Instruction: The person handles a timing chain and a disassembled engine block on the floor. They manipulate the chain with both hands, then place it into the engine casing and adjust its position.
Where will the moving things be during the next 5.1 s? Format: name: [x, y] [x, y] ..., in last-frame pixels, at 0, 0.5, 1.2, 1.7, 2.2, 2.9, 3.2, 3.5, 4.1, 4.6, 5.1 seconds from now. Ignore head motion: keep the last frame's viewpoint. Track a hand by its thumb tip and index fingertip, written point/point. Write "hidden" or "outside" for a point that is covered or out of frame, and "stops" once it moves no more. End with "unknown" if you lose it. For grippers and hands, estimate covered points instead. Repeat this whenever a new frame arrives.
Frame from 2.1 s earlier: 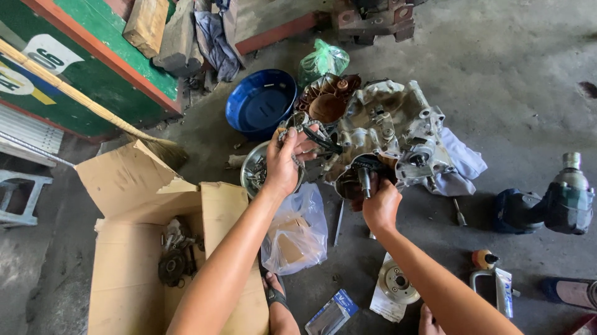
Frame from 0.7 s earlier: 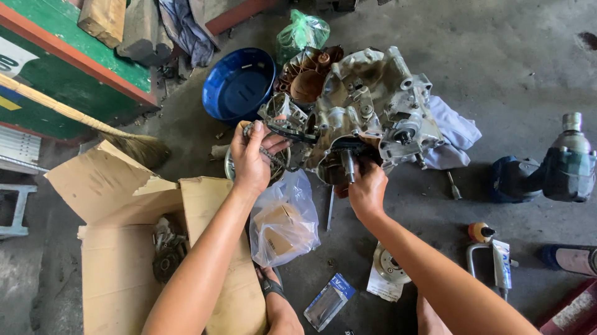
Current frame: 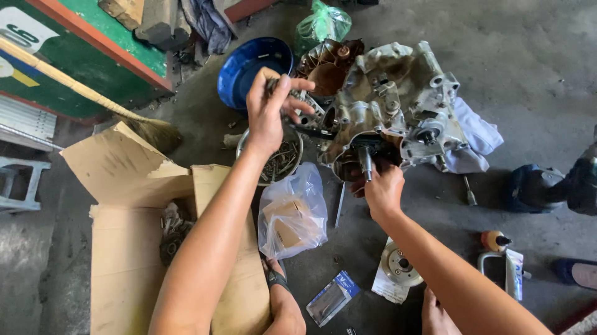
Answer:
timing chain: [278, 91] [281, 126] [301, 154] [315, 145] [316, 150] [311, 154] [306, 161] [302, 159] [283, 155] [283, 153] [297, 147]
left hand: [283, 75]/[282, 87] [284, 118]/[281, 117] [303, 155]/[298, 147] [311, 142]/[320, 132] [323, 148]/[326, 140] [304, 153]/[315, 143] [296, 159]/[309, 157] [298, 174]/[299, 154] [277, 158]/[278, 149] [293, 159]/[289, 147] [311, 147]/[298, 142]

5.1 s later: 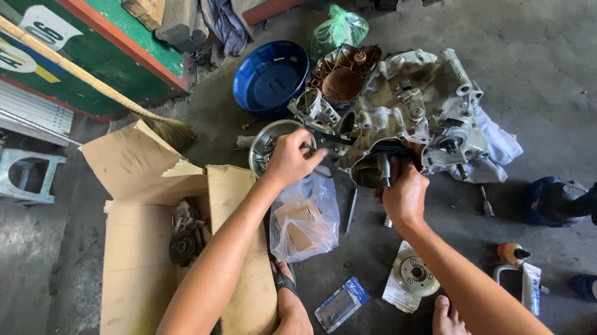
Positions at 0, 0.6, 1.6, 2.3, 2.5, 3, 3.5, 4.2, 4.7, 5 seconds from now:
timing chain: [312, 151] [324, 146] [329, 138] [329, 170] [330, 169] [322, 171] [319, 166] [321, 174] [325, 170] [326, 170]
left hand: [326, 151]/[313, 145] [328, 142]/[323, 138] [341, 141]/[347, 132] [344, 142]/[346, 145] [345, 142]/[349, 139] [338, 149]/[344, 138] [335, 150]/[340, 138] [339, 150]/[339, 139] [340, 151]/[344, 148] [340, 142]/[346, 138]
right hand: [390, 165]/[389, 171] [389, 168]/[393, 168] [390, 167]/[393, 163] [364, 178]/[359, 176] [365, 178]/[361, 181] [373, 184]/[370, 183] [376, 186]/[375, 182] [367, 195]/[362, 157] [362, 201]/[364, 161] [353, 195]/[357, 159]

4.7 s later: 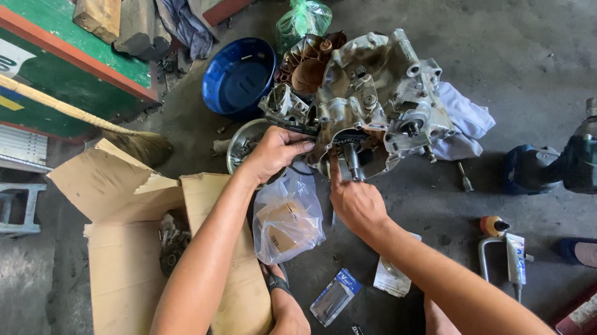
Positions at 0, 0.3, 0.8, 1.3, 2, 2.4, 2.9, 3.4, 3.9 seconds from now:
timing chain: [300, 167] [301, 168] [306, 167] [301, 167] [260, 122] [253, 127] [249, 126] [249, 129] [260, 144]
left hand: [312, 146]/[317, 143] [310, 137]/[317, 132] [311, 138]/[318, 136] [311, 138]/[319, 132] [270, 120]/[265, 119] [257, 126]/[252, 123] [247, 118]/[242, 115] [245, 124]/[240, 122] [244, 146]/[244, 142]
right hand: [343, 193]/[340, 153] [332, 190]/[331, 152] [341, 188]/[335, 155] [332, 188]/[330, 153] [330, 190]/[330, 156] [333, 196]/[332, 156] [340, 211]/[339, 172] [369, 174]/[367, 132] [377, 193]/[378, 161]

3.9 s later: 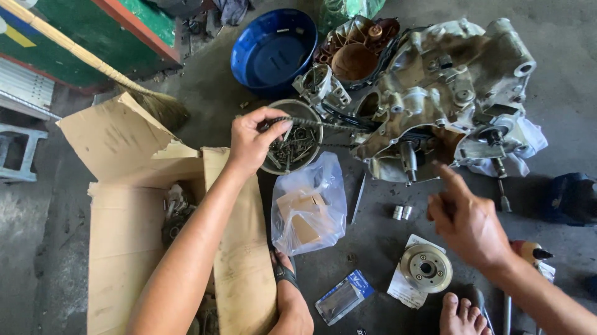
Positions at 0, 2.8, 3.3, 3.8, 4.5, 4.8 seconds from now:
timing chain: [306, 126] hidden hidden hidden [376, 127] [376, 127]
small metal ring part: hidden hidden hidden [183, 236] [452, 194] [461, 182]
left hand: [288, 125]/[287, 120] [208, 257]/[208, 249] [210, 257]/[210, 252] [183, 236]/[178, 229] [448, 204]/[451, 190] [451, 185]/[450, 175]

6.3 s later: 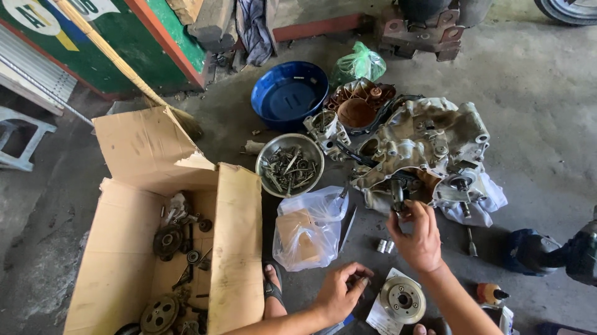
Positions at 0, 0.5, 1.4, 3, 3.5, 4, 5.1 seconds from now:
small metal ring part: [402, 213] [385, 246] [396, 214] [399, 186] hidden hidden hidden
left hand: [367, 280]/[370, 276] [376, 254]/[374, 230] [386, 229]/[383, 207] [391, 227]/[386, 186] [321, 251]/[319, 248] [168, 235]/[175, 235] [362, 253]/[362, 216]
right hand: [394, 213]/[407, 203] [394, 240]/[389, 239] [406, 213]/[405, 211] [410, 212]/[414, 194] [400, 276]/[400, 261] [419, 290]/[421, 284] [482, 289]/[479, 286]

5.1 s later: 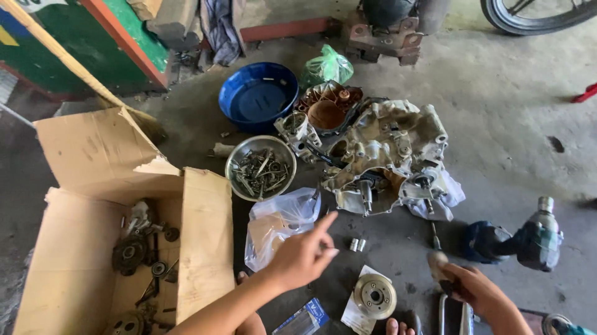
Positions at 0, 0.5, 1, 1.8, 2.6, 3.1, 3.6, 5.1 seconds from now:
small wooden block: [440, 270] [425, 209] [402, 197] [400, 197] [425, 220] [417, 216] [403, 203] hidden
left hand: [334, 251]/[333, 214] [361, 235]/[352, 191] [358, 229]/[349, 185] [358, 225]/[351, 182] [354, 214]/[359, 184] [361, 200]/[362, 204] [369, 218]/[354, 183] [191, 274]/[164, 269]
right hand: [443, 278]/[440, 275] [422, 213]/[428, 206] [395, 201]/[407, 195] [393, 200]/[407, 191] [423, 220]/[425, 213] [412, 218]/[417, 210] [395, 208]/[408, 198] unknown

